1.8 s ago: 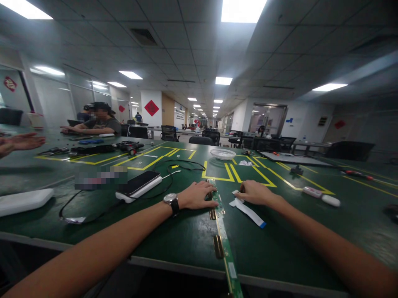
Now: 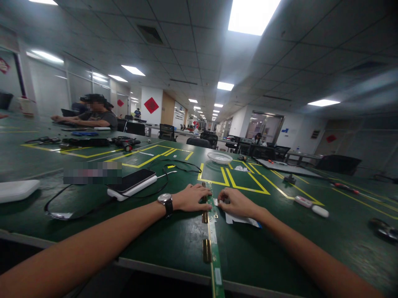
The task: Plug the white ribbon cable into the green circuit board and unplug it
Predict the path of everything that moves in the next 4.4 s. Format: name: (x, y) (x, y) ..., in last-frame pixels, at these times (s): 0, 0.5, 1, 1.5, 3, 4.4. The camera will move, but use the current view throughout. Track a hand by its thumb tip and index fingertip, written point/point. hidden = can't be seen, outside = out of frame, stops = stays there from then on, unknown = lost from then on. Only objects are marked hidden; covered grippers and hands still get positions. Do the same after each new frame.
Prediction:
long green circuit board: (213, 238) (210, 235) (209, 232) (203, 194) (202, 200) (211, 242)
short white ribbon cable: (216, 202) (215, 201) (225, 200) (235, 198) hidden (221, 203)
left hand: (213, 208)/(214, 195) (213, 209)/(215, 195) (206, 188)/(210, 182) (200, 175)/(203, 173) (202, 182)/(204, 180) (210, 209)/(212, 195)
right hand: (221, 204)/(219, 201) (219, 204)/(218, 201) (217, 200)/(206, 201) (238, 194)/(229, 193) (229, 196)/(223, 192) (223, 206)/(222, 203)

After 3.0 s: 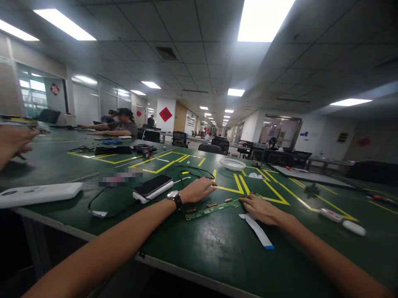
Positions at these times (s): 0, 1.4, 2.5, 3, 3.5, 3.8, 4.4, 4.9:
long green circuit board: (216, 208) (227, 251) (228, 253) (225, 253) (219, 250) (220, 246) (216, 217) (227, 199)
short white ribbon cable: hidden (236, 211) (228, 213) (227, 213) (228, 213) (227, 212) (244, 207) (253, 205)
left hand: (216, 189)/(218, 188) (225, 217)/(226, 203) (224, 217)/(225, 204) (224, 216)/(227, 204) (223, 216)/(228, 204) (224, 216)/(229, 204) (219, 192)/(223, 187) (214, 183)/(218, 181)
right hand: (244, 204)/(237, 201) (238, 215)/(237, 211) (232, 216)/(231, 215) (231, 216)/(231, 216) (231, 216)/(232, 217) (231, 213)/(231, 215) (247, 203)/(236, 204) (258, 201)/(252, 200)

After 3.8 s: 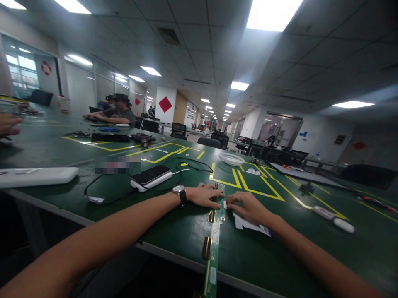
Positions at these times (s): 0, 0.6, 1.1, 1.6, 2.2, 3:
long green circuit board: (216, 236) (213, 209) (225, 192) (232, 194) (230, 193) (213, 208)
short white ribbon cable: (225, 204) (241, 200) (251, 199) (251, 199) hidden hidden
left hand: (221, 208)/(226, 196) (218, 185)/(222, 180) (214, 176)/(217, 174) (216, 192)/(220, 188) (217, 195)/(221, 189) (215, 189)/(219, 185)
right hand: (229, 206)/(228, 208) (244, 197)/(233, 197) (255, 195)/(250, 194) (251, 188)/(249, 190) (238, 200)/(242, 195) (234, 199)/(229, 197)

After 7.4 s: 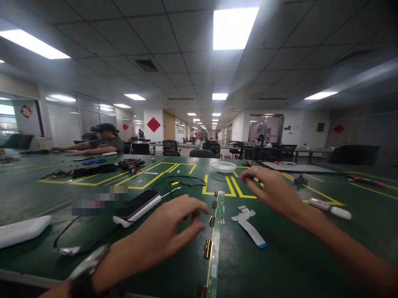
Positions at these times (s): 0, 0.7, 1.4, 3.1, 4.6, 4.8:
long green circuit board: (216, 236) (221, 237) (223, 238) (220, 208) (221, 199) (222, 198)
short white ribbon cable: (243, 209) (232, 213) (228, 212) hidden hidden hidden
left hand: (204, 223)/(209, 211) (221, 224)/(221, 212) (223, 224)/(222, 211) (205, 195)/(207, 194) (204, 205)/(207, 196) (204, 203)/(206, 196)
right hand: (241, 188)/(240, 188) (234, 213)/(232, 213) (230, 214)/(228, 213) (247, 203)/(238, 205) (238, 210)/(240, 199) (242, 204)/(240, 200)

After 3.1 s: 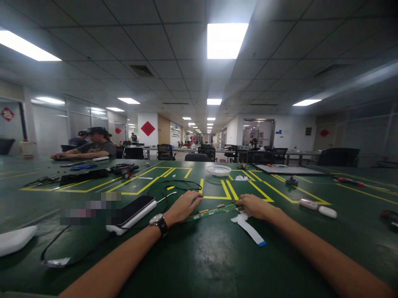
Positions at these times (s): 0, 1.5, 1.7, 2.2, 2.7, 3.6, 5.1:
long green circuit board: (216, 211) (217, 201) (218, 201) (210, 210) (216, 239) (218, 247) (213, 245)
left hand: (201, 198)/(203, 198) (201, 208)/(203, 200) (200, 207)/(203, 199) (198, 200)/(201, 196) (206, 214)/(211, 207) (213, 223)/(214, 214) (212, 222)/(215, 213)
right hand: (242, 205)/(234, 207) (234, 212)/(236, 202) (238, 207)/(236, 203) (229, 209)/(226, 206) (222, 218)/(218, 222) (228, 218)/(225, 217) (222, 217)/(222, 218)

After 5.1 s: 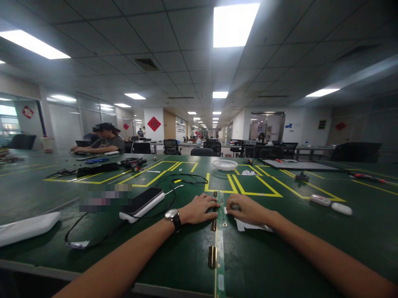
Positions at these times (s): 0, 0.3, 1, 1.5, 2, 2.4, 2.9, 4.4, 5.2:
long green circuit board: (220, 236) (219, 234) (221, 198) (222, 198) (222, 198) (220, 198) (216, 226) (222, 240) (218, 240)
left hand: (219, 214)/(222, 206) (210, 198)/(215, 191) (205, 192)/(210, 188) (208, 199)/(211, 193) (208, 199)/(211, 193) (208, 197)/(210, 193) (211, 204)/(214, 198) (219, 219)/(218, 201) (218, 219)/(221, 199)
right hand: (229, 210)/(229, 211) (230, 209)/(217, 210) (241, 197)/(243, 200) (232, 209)/(235, 198) (235, 201)/(235, 196) (231, 208)/(230, 200) (224, 221)/(222, 219) (224, 214)/(223, 212) (222, 214)/(223, 214)

